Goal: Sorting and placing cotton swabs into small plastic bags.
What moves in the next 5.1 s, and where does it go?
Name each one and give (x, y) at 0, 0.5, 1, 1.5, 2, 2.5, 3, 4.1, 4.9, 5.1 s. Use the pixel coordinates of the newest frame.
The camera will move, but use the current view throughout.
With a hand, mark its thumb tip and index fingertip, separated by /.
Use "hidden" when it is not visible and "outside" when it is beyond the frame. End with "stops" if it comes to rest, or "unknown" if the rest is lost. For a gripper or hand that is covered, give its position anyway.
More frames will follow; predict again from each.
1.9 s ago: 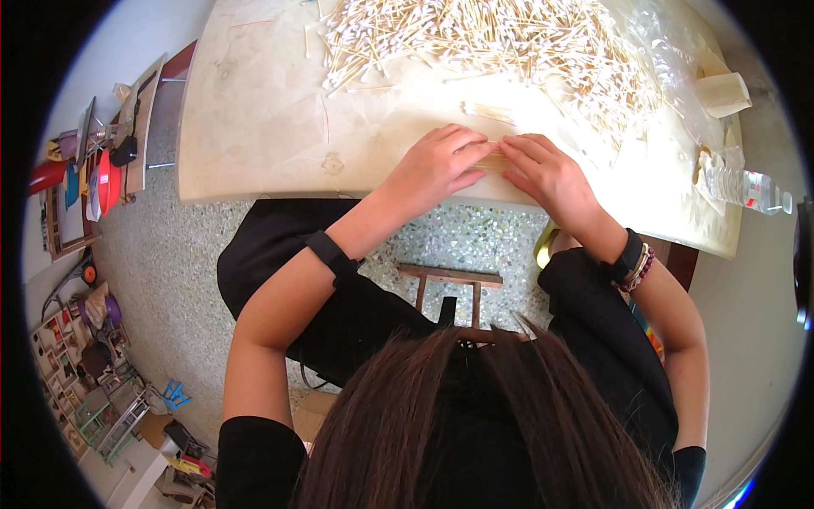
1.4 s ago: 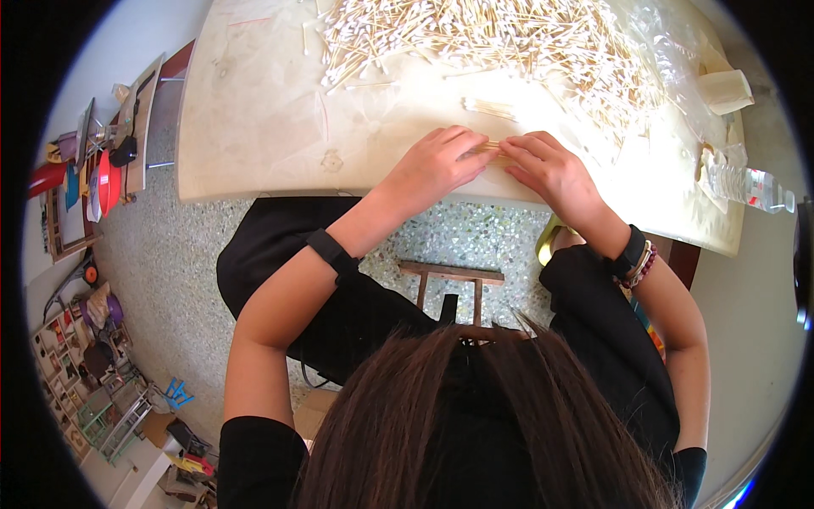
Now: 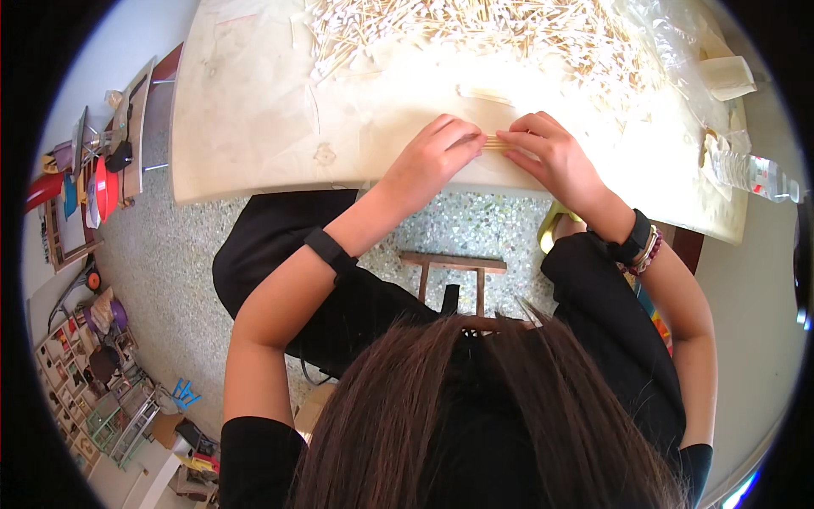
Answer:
small bundle of cotton swabs: (493, 143) (493, 142) (496, 144) (498, 142) (498, 141) (498, 143) (493, 157) (510, 153) (504, 142) (504, 148)
left hand: (472, 156)/(483, 140) (478, 156)/(485, 141) (469, 158)/(484, 140) (470, 157)/(485, 139) (472, 155)/(485, 139) (481, 150)/(486, 141) (472, 132)/(461, 145) (491, 154)/(490, 137) (486, 142)/(480, 130) (485, 136)/(477, 118)
right hand: (514, 154)/(503, 137) (513, 155)/(502, 137) (510, 157)/(505, 143) (516, 151)/(513, 137) (512, 151)/(517, 140) (499, 129)/(510, 150) (492, 144)/(518, 177) (503, 143)/(529, 178) (504, 122)/(527, 166) (502, 130)/(529, 172)

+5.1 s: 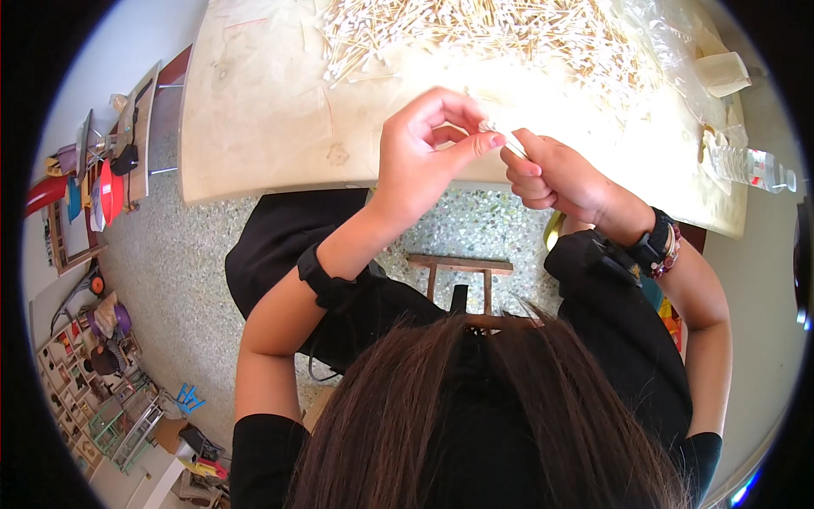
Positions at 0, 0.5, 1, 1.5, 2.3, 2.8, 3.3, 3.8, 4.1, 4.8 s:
small bundle of cotton swabs: (513, 145) (505, 190) (499, 150) (501, 149) (443, 108) (462, 110) (474, 121) (463, 137) stops
small clear plastic zip bag: (299, 117) (299, 117) (299, 117) (299, 117) (298, 111) (396, 129) (429, 134) (403, 125) stops
left hand: (495, 134)/(487, 117) (503, 164)/(473, 161) (482, 124)/(474, 158) (489, 110)/(482, 156) (340, 99)/(326, 120) (440, 122)/(439, 143) (453, 138)/(445, 132) (457, 150)/(456, 139) (457, 151)/(458, 139) (455, 143)/(455, 135)
right hand: (510, 128)/(536, 168) (486, 183)/(527, 205) (497, 121)/(517, 169) (493, 120)/(511, 165) (438, 94)/(464, 118) (461, 89)/(486, 120) (473, 101)/(484, 105) (465, 121)/(468, 112) (494, 139)/(485, 128) (489, 140)/(485, 131)

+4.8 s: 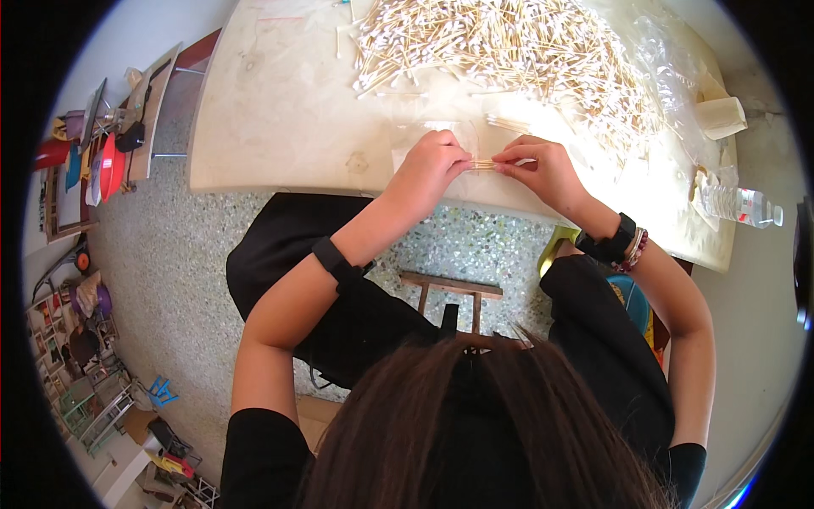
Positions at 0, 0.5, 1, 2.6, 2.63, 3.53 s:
small bundle of cotton swabs: (482, 164) (466, 163) (451, 163) hidden hidden (346, 136)
small clear plastic zip bag: (429, 145) (429, 144) (448, 148) (379, 129) (380, 129) (348, 133)
left hand: (468, 166)/(469, 159) (457, 166)/(465, 153) (455, 170)/(465, 153) (375, 127)/(383, 113) (376, 123)/(385, 112) (433, 124)/(430, 105)
right hand: (500, 167)/(497, 158) (493, 165)/(491, 157) (474, 170)/(472, 165) (573, 87)/(565, 58) (574, 85)/(567, 58) (632, 36)/(614, 32)

